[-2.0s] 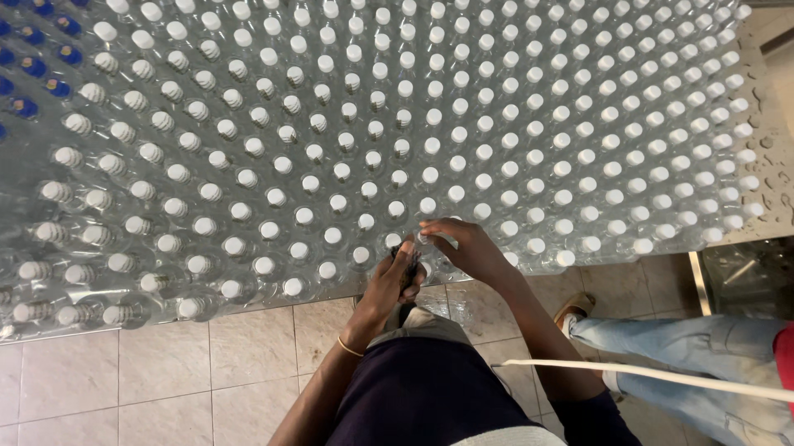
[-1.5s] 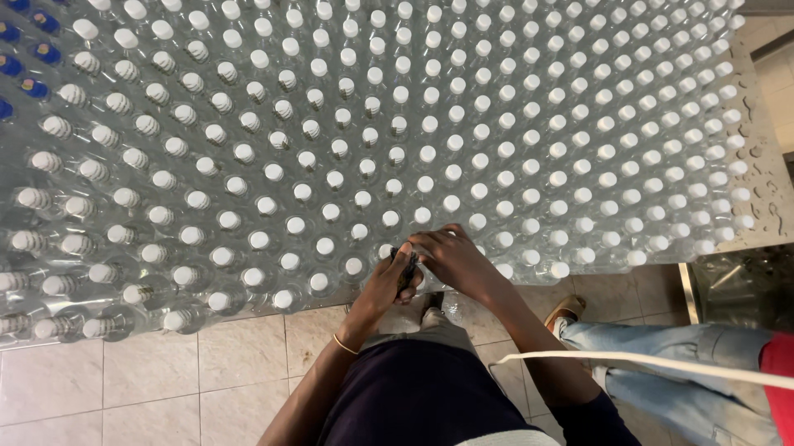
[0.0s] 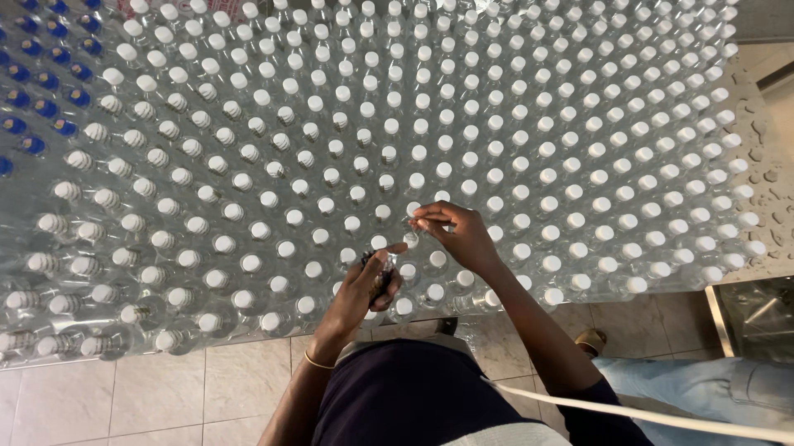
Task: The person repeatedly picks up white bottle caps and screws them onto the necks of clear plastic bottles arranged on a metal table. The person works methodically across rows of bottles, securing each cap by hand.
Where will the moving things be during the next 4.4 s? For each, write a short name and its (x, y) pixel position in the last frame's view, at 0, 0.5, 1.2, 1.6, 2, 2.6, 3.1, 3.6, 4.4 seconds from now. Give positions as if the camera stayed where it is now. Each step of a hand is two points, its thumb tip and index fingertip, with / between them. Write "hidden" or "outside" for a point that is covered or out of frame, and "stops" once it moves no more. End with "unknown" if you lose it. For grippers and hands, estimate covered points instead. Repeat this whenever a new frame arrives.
clear plastic cap seal: hidden hidden hidden (408, 248) (407, 219) (414, 204) (415, 207) hidden hidden
clear plastic cap seal: hidden hidden hidden hidden hidden hidden hidden (413, 229) (420, 180)
left hand: (379, 249)/(405, 245) (375, 244)/(397, 240) (379, 238)/(399, 232) (404, 239)/(431, 246) (390, 218)/(418, 243) (394, 202)/(419, 221) (393, 206)/(415, 215) (412, 220)/(429, 238) (409, 168)/(425, 184)
right hand: (421, 223)/(416, 213) (413, 240)/(401, 233) (413, 256)/(406, 231) (409, 263)/(412, 246) (415, 216)/(410, 200) (414, 213)/(408, 200) (413, 216)/(411, 195) (417, 237)/(412, 213) (416, 179)/(410, 166)

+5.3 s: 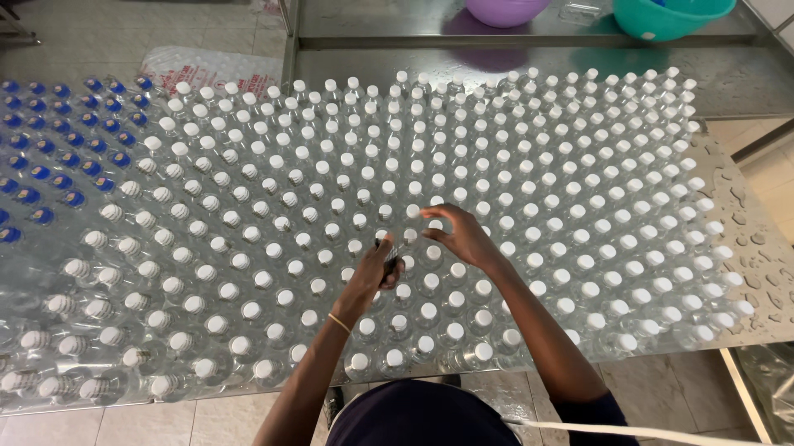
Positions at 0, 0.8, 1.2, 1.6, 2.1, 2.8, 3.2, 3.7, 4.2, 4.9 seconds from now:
clear plastic cap seal: hidden (402, 244) (411, 207) (412, 210) (414, 208) hidden hidden hidden hidden hidden
clear plastic cap seal: hidden hidden hidden hidden hidden (377, 264) (388, 184) (388, 185) (390, 187) hidden
left hand: (390, 231)/(405, 264) (400, 239)/(408, 257) (387, 212)/(397, 221) (383, 218)/(396, 224) (370, 253)/(388, 250) (366, 268)/(383, 275) (331, 301)/(353, 287) (320, 317)/(343, 302) (343, 293)/(371, 281) (398, 272)/(416, 284)
right hand: (423, 236)/(421, 212) (404, 257)/(403, 237) (402, 199)/(401, 189) (413, 212)/(407, 205) (404, 218)/(401, 199) (381, 258)/(373, 245) (383, 176)/(378, 170) (385, 193)/(385, 180) (387, 194)/(384, 182) (405, 282)/(400, 267)

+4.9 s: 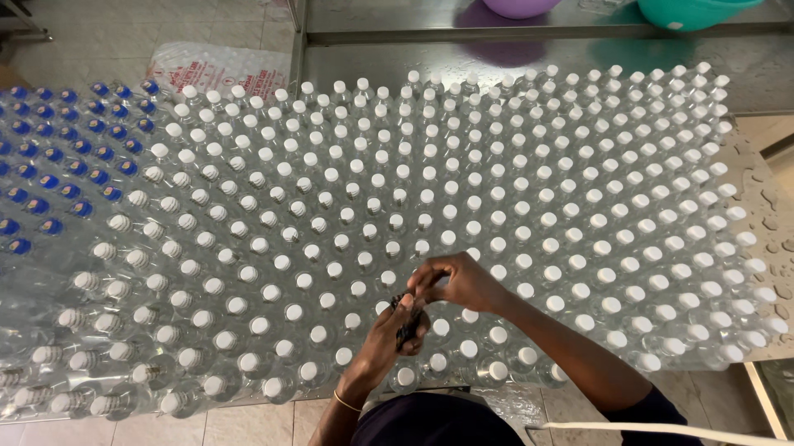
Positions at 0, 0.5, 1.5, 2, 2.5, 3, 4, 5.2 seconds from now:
clear plastic cap seal: (416, 299) (426, 193) hidden hidden hidden hidden hidden hidden
clear plastic cap seal: hidden hidden (416, 310) (425, 294) (448, 208) (451, 211) hidden hidden
clear plastic cap seal: hidden hidden hidden hidden hidden hidden (435, 316) (448, 237)
left hand: (408, 295)/(428, 308) (366, 311)/(389, 293) (413, 301)/(422, 322) (417, 303)/(431, 322) (392, 314)/(410, 296) (394, 313)/(413, 297) (439, 315)/(442, 326) (406, 309)/(421, 295)
right hand: (415, 304)/(411, 288) (426, 187)/(420, 177) (414, 320)/(416, 309) (427, 290)/(420, 282) (449, 199)/(441, 193) (446, 218)/(454, 206) (433, 321)/(432, 311) (445, 244)/(453, 232)

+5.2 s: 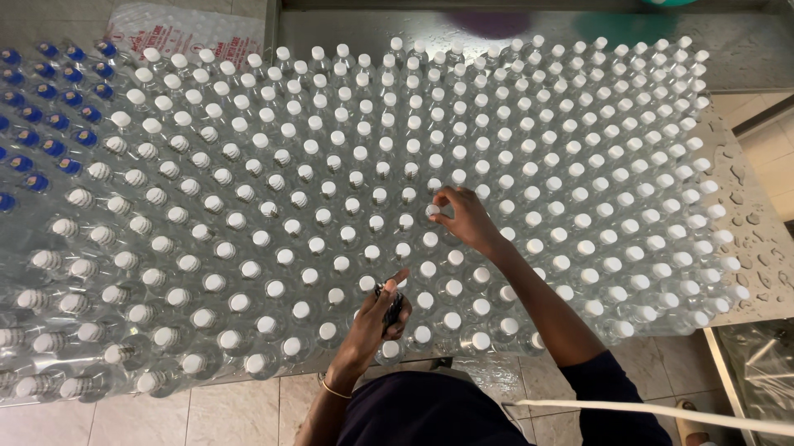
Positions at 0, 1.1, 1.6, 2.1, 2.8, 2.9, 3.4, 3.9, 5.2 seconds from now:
left hand: (391, 282)/(406, 268) (396, 284)/(415, 273) (388, 283)/(408, 276) (397, 282)/(413, 275) (406, 284)/(426, 286) (398, 283)/(411, 278) (396, 283)/(408, 275) (402, 282)/(414, 277) (431, 310)/(446, 319)
right hand: (429, 218)/(438, 205) (434, 227)/(425, 216) (430, 248)/(433, 238) (425, 257)/(425, 233) (437, 268)/(430, 257) (434, 257)/(426, 248) (426, 278)/(430, 268) (426, 280)/(426, 261) (428, 325)/(427, 310)

